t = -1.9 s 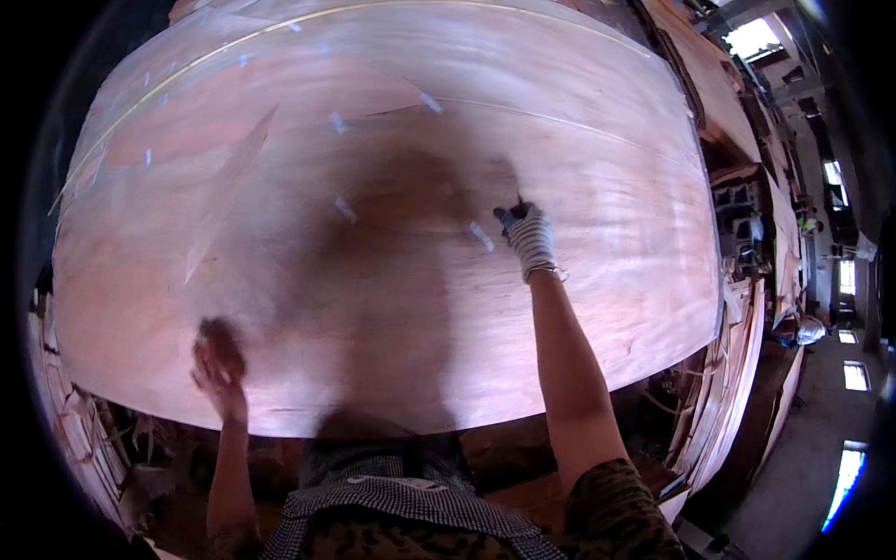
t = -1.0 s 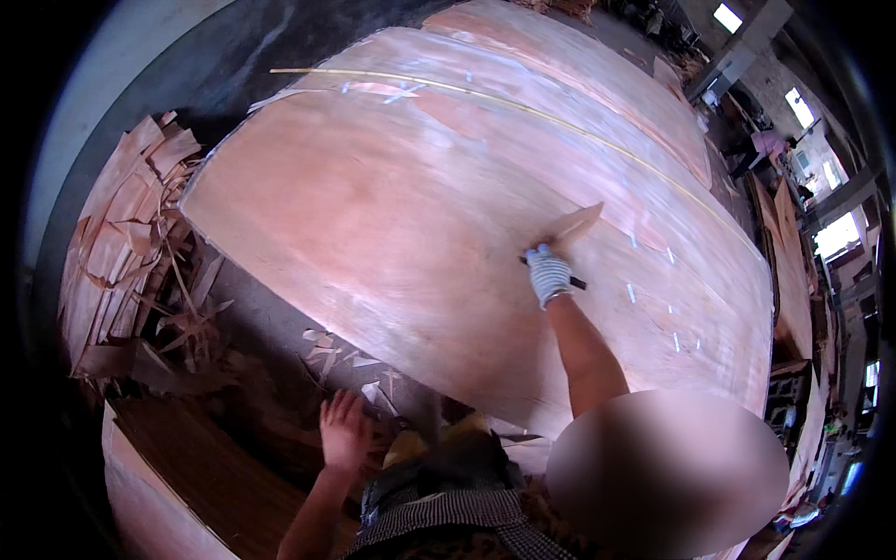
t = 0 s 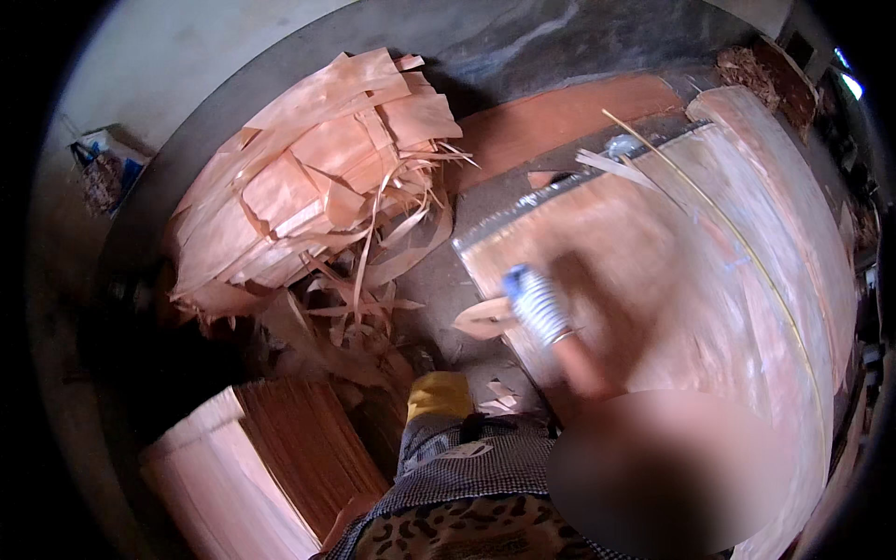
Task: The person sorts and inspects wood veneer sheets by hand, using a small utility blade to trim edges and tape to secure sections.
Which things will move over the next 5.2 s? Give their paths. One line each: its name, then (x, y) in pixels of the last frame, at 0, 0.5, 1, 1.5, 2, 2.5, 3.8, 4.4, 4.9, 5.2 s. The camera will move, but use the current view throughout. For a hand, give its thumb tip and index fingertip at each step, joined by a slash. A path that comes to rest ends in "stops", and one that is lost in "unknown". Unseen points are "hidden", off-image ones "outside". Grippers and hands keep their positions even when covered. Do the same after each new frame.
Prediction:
black utility knife: (512, 284) (573, 275) (567, 286) (429, 280) (604, 172) (641, 151) hidden (653, 103) (592, 118) (477, 144)
long bamboo stick: (752, 258) (752, 258) (752, 258) (752, 258) (756, 230) (756, 200) (738, 200) (682, 127) (631, 144) (508, 182)
large taped veneer sheet: (700, 301) (700, 301) (700, 301) (700, 301) (700, 301) (700, 301) (764, 288) (761, 324) (691, 376) (642, 398)
long tapered veneer offcut: (487, 318) (519, 314) (502, 317) (443, 244) hidden hidden hidden hidden hidden hidden
left hand: (372, 501)/(369, 504) (361, 226)/(361, 227) (510, 187)/(522, 186) (602, 178)/(622, 170) (609, 145)/(608, 149) (644, 138)/(646, 147) (750, 109)/(755, 123) (720, 138)/(714, 142) (703, 165)/(696, 169) (663, 197)/(652, 199)
right hand: (504, 280)/(508, 288) (567, 272)/(576, 280) (566, 280)/(570, 292) (424, 273)/(423, 286) (606, 167)/(611, 174) (648, 149)/(656, 164) (585, 106)/(581, 109) (674, 118)/(667, 115) (617, 131)/(614, 132) (497, 166)/(500, 165)

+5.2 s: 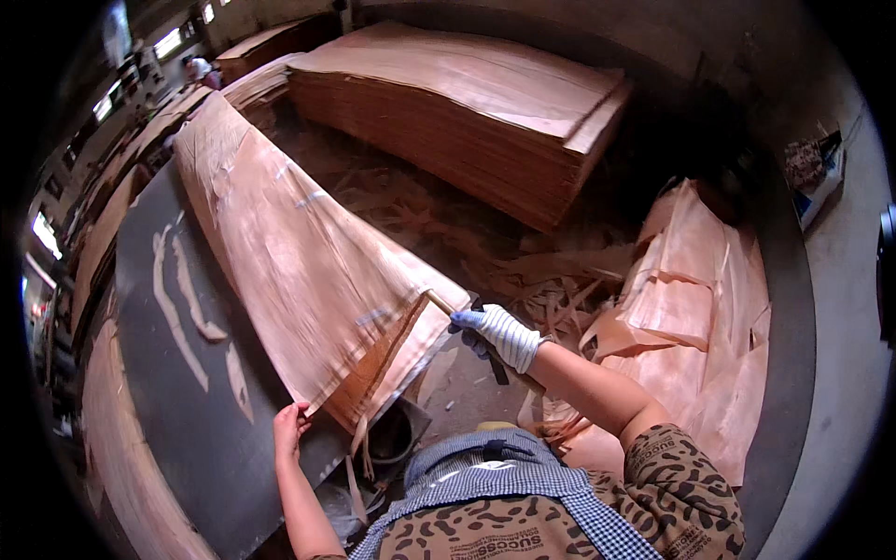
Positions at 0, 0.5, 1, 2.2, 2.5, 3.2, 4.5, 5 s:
black utility knife: (489, 350) (616, 215) (617, 189) (585, 184) (593, 192) (596, 183) (608, 216) (614, 274)
long bamboo stick: (440, 302) (629, 193) hidden hidden hidden hidden (602, 230) (546, 211)
large taped veneer sheet: (308, 252) (420, 153) (416, 152) (377, 152) (379, 139) (371, 140) (401, 198) (393, 166)
left hand: (294, 405)/(306, 407) (442, 279)/(450, 285) (439, 298)/(465, 313) (376, 313)/(367, 311) (344, 334)/(346, 328) (348, 329)/(342, 329) (356, 346)/(361, 350) (352, 330)/(333, 323)
right hand: (455, 317)/(456, 333) (600, 192)/(599, 200) (605, 181)/(608, 181) (570, 173)/(575, 175) (578, 179)/(582, 180) (578, 163)/(583, 167) (595, 204)/(594, 201) (605, 272)/(605, 269)

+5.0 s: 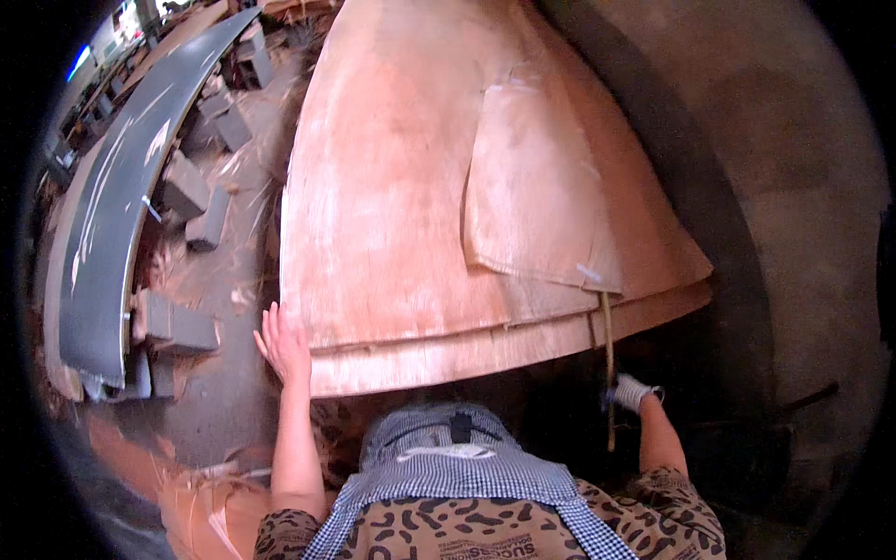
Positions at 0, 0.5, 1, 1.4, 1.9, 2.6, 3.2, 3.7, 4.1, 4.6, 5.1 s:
black utility knife: (610, 398) (608, 410) (687, 387) (672, 392) (612, 338) (622, 301) (585, 169) (588, 315) (584, 345) (584, 334) (605, 302)
long bamboo stick: (608, 329) (606, 313) (661, 209) (652, 195) (574, 149) (564, 119) (506, 35) (499, 103) (537, 148) (537, 150) (546, 117)
large taped veneer sheet: (448, 154) (461, 123) (516, 134) (463, 120) stops
left hand: (301, 327)/(281, 309) (405, 334)/(386, 306) (388, 327)/(371, 297) (378, 325)/(364, 296) (394, 330)/(379, 303) (412, 333)/(393, 306) stops
right hand: (604, 392)/(604, 387) (601, 389)/(602, 391) (687, 387)/(692, 386) (667, 385)/(670, 389) (609, 320)/(605, 324) (617, 257)/(606, 261) (574, 160)/(579, 171) (575, 312)/(577, 308) (572, 344)/(574, 342) (574, 325)/(576, 332) (595, 284)/(597, 292)

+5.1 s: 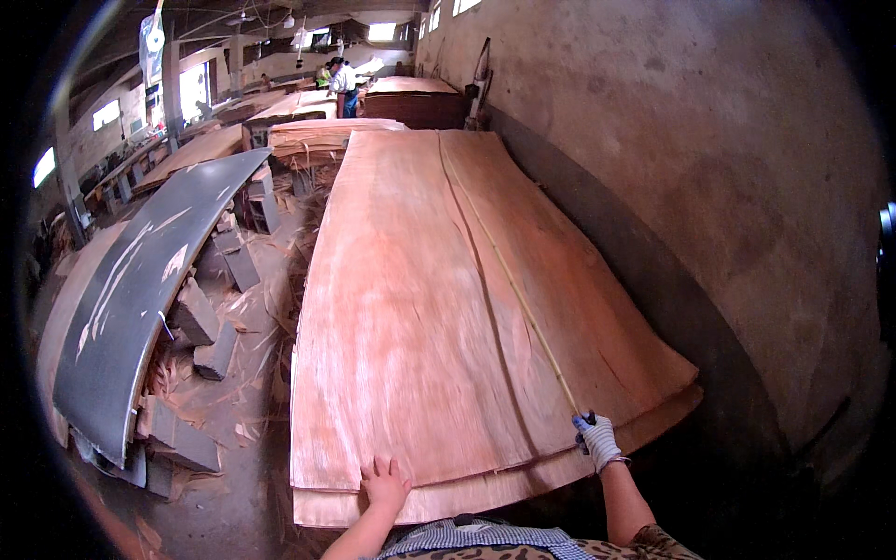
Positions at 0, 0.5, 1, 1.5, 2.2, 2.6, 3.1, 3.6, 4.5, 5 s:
black utility knife: (585, 431) (518, 330) (572, 437) (587, 418) (576, 358) (547, 385) (525, 414) (429, 438) (256, 304) (301, 321)
long bamboo stick: (511, 280) (457, 257) (466, 289) (514, 315) (487, 318) (486, 299) (466, 300) (397, 326) (365, 195) (365, 195)
left hand: (410, 483)/(392, 460) (409, 482)/(391, 461) (417, 482)/(399, 460) (383, 483)/(365, 461) (493, 470)/(474, 448) (499, 470)/(482, 447) (358, 519)/(343, 495) outside/(278, 547) (177, 394)/(180, 389) (217, 283)/(223, 281)
right hand: (573, 418)/(577, 425) (504, 328)/(510, 335) (555, 436)/(561, 431) (583, 421)/(585, 417) (578, 360)/(578, 354) (550, 387)/(551, 375) (518, 410)/(520, 394) (423, 433)/(431, 425) (254, 309)/(256, 305) (297, 318)/(303, 322)

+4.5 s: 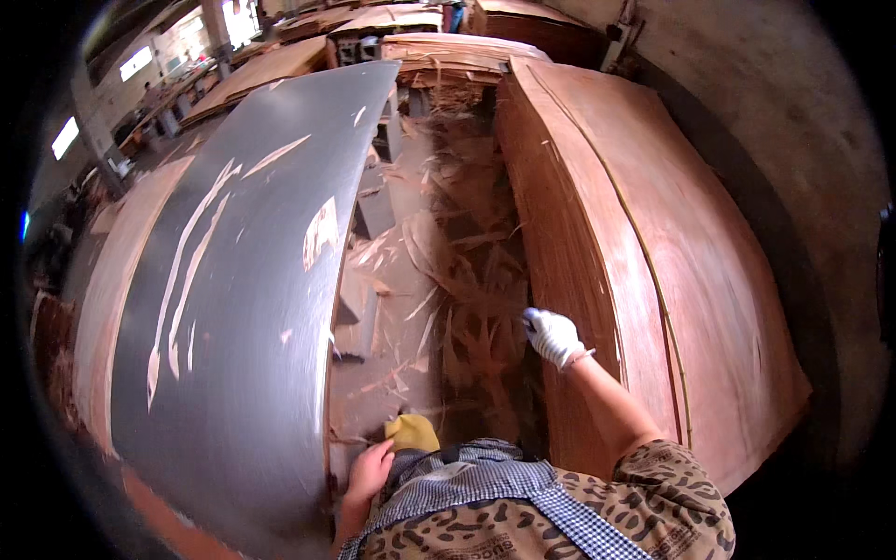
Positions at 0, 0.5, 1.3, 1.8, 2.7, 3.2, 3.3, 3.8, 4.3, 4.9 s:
black utility knife: (531, 323) (563, 329) (541, 157) (569, 135) (594, 95) (599, 96) (599, 94) (564, 112) (528, 112) (463, 134)
small veneer sliver: hidden hidden (577, 85) (577, 85) (579, 95) (579, 84) (569, 78) (511, 73) (472, 90) hidden
left hand: (392, 458)/(390, 446) (414, 272)/(421, 267) (448, 125)/(452, 125) (509, 90)/(514, 91) (581, 93)/(582, 94) (575, 83)/(576, 83) (566, 78)/(567, 78) (499, 66)/(498, 66) (471, 90)/(470, 91) (510, 104)/(517, 112)
right hand: (529, 331)/(530, 324) (560, 326)/(562, 328) (538, 155)/(539, 159) (567, 134)/(569, 136) (587, 92)/(591, 97) (601, 90)/(602, 95) (601, 89)/(601, 93) (565, 112)/(564, 114) (529, 111)/(531, 115) (464, 131)/(466, 137)

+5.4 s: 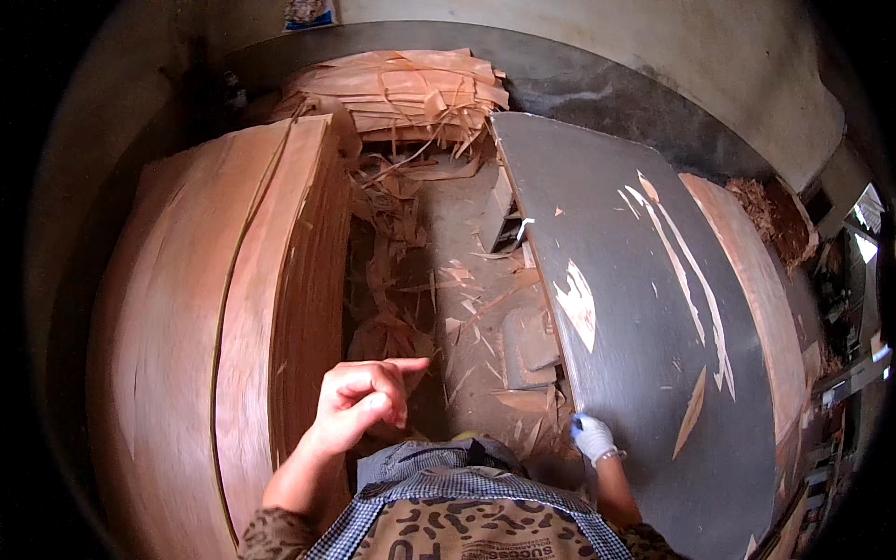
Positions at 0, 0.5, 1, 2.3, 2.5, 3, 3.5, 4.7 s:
black utility knife: (577, 424) (592, 267) (425, 144) (327, 122) (386, 111) (504, 92) (594, 106) (666, 121)
long bamboo stick: (224, 301) (224, 301) (224, 301) (269, 324) (330, 356) (586, 304) (667, 250) (695, 211)
left hand: (384, 403)/(387, 422) (462, 44)/(431, 77) (361, 22)/(365, 38) (435, 95)/(436, 103) (461, 87)/(464, 95) (498, 85)/(500, 91) (510, 95)/(507, 100) (658, 100)/(662, 103)
right hand: (572, 424)/(574, 420) (587, 267)/(585, 269) (427, 142)/(424, 142) (330, 124)/(326, 128) (391, 114)/(390, 115) (520, 93)/(512, 92) (608, 108)/(604, 108) (675, 124)/(674, 125)

